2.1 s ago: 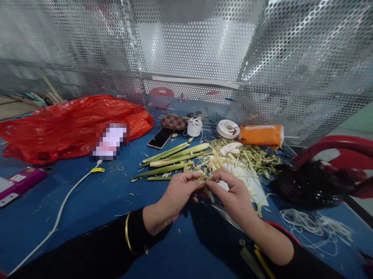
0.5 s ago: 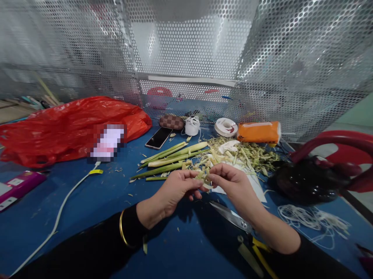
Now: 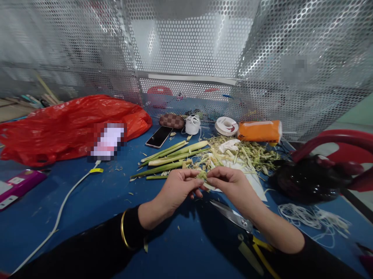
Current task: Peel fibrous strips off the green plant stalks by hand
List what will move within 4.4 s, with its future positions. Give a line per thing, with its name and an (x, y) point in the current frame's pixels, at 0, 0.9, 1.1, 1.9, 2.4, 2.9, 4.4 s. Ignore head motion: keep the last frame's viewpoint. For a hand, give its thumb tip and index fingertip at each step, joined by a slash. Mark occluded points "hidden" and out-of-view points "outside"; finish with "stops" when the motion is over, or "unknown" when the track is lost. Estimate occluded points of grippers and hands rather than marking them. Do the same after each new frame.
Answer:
short green plant stalk: (203, 177) (210, 191) (211, 197) (206, 193) (199, 183) (197, 179) (194, 178)
left hand: (207, 181)/(207, 181) (211, 201)/(209, 207) (213, 207)/(210, 213) (216, 195)/(213, 207) (211, 183)/(207, 196) (203, 173)/(205, 178) (199, 165)/(199, 170)
right hand: (207, 179)/(207, 181) (209, 176)/(210, 183) (207, 181)/(208, 186) (206, 175)/(208, 182) (212, 173)/(215, 181) (218, 170)/(217, 172) (205, 180)/(208, 189)

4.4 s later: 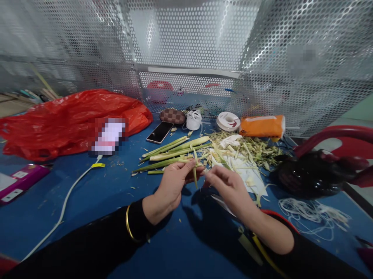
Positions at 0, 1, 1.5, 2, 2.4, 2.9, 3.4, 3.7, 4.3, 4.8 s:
short green plant stalk: (195, 172) (199, 167) (201, 176) (204, 179) (207, 185) (211, 193) (206, 180) (203, 177) (200, 179) (194, 165)
left hand: (200, 160)/(200, 165) (203, 171)/(203, 173) (212, 178)/(206, 183) (214, 192)/(211, 197) (220, 196)/(212, 204) (222, 206)/(215, 215) (217, 182)/(215, 192) (208, 171)/(211, 183) (217, 185)/(213, 195) (207, 170)/(208, 166)
right hand: (205, 175)/(209, 183) (209, 168)/(211, 176) (207, 171)/(211, 178) (204, 176)/(205, 180) (203, 179)/(209, 182) (206, 178)/(209, 181) (212, 162)/(209, 168) (209, 169)/(211, 174) (211, 170)/(213, 177) (201, 181)/(202, 185)

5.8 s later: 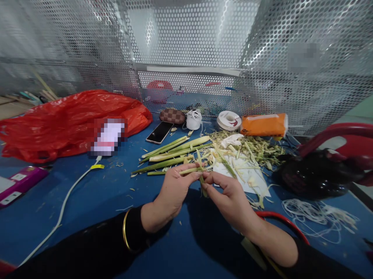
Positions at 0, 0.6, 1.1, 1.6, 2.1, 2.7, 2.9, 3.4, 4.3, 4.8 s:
short green plant stalk: (195, 170) (195, 167) (195, 170) (196, 170) (195, 168) (205, 179) (207, 182) (202, 172) (200, 171) (195, 165)
left hand: (205, 173)/(205, 166) (211, 175)/(205, 167) (211, 175)/(208, 174) (209, 174)/(205, 173) (206, 167)/(206, 174) (216, 189)/(210, 202) (218, 195)/(214, 206) (207, 167)/(210, 181) (210, 175)/(211, 176) (203, 166)/(206, 170)
right hand: (205, 184)/(211, 193) (210, 170)/(210, 167) (210, 175)/(211, 182) (212, 175)/(212, 182) (208, 175)/(208, 180) (206, 179)/(208, 182) (209, 181)/(210, 184) (214, 165)/(213, 169) (206, 178)/(207, 187) (215, 162)/(210, 170)

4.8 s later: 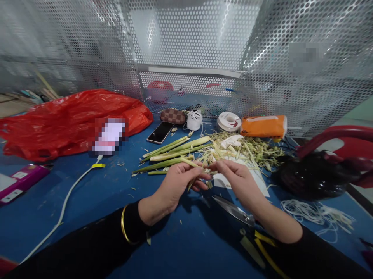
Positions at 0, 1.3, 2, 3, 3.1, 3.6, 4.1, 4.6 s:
short green plant stalk: (195, 165) (203, 180) (204, 175) (207, 175) (207, 175) (207, 173) (200, 170) (208, 176)
left hand: (203, 166)/(206, 170) (210, 181)/(213, 194) (210, 174)/(217, 181) (208, 175)/(215, 175) (207, 174)/(214, 174) (209, 176)/(210, 182) (204, 172)/(203, 172) (210, 181)/(211, 185)
right hand: (216, 162)/(210, 170) (211, 180)/(209, 184) (210, 181)/(205, 182) (213, 177)/(214, 184) (213, 176)/(213, 182) (209, 175)/(213, 183) (213, 177)/(207, 176) (215, 172)/(215, 167)

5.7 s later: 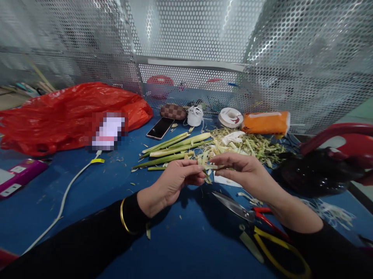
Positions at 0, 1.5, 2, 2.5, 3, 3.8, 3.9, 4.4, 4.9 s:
short green plant stalk: (206, 167) (208, 171) (207, 174) (207, 173) (206, 172) (210, 186) (211, 187) (204, 174) (204, 173)
left hand: (206, 169)/(203, 171) (208, 178)/(211, 178) (206, 181)/(211, 178) (207, 181)/(209, 179) (205, 183)/(210, 186) (211, 195)/(213, 200) (213, 197)/(214, 201) (206, 176)/(207, 178) (207, 179)/(206, 181)
right hand: (217, 173)/(212, 165) (211, 172)/(215, 178) (211, 172)/(212, 178) (210, 173)/(212, 175) (208, 175)/(207, 170) (210, 174)/(212, 181) (208, 175)/(212, 182) (209, 179)/(205, 175) (203, 180)/(202, 170)

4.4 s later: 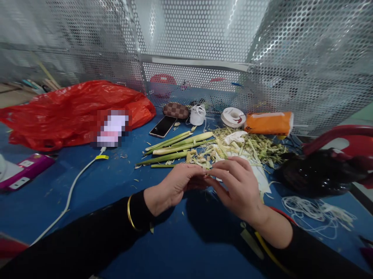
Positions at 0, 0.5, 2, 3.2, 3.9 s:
left hand: (209, 174)/(210, 176) (210, 176)/(209, 179) (204, 160)/(204, 172) (210, 168)/(207, 166) (216, 177)/(213, 181)
right hand: (211, 177)/(208, 173) (205, 177)/(205, 168) (209, 176)/(208, 181) (215, 169)/(218, 177) (213, 168)/(214, 174)

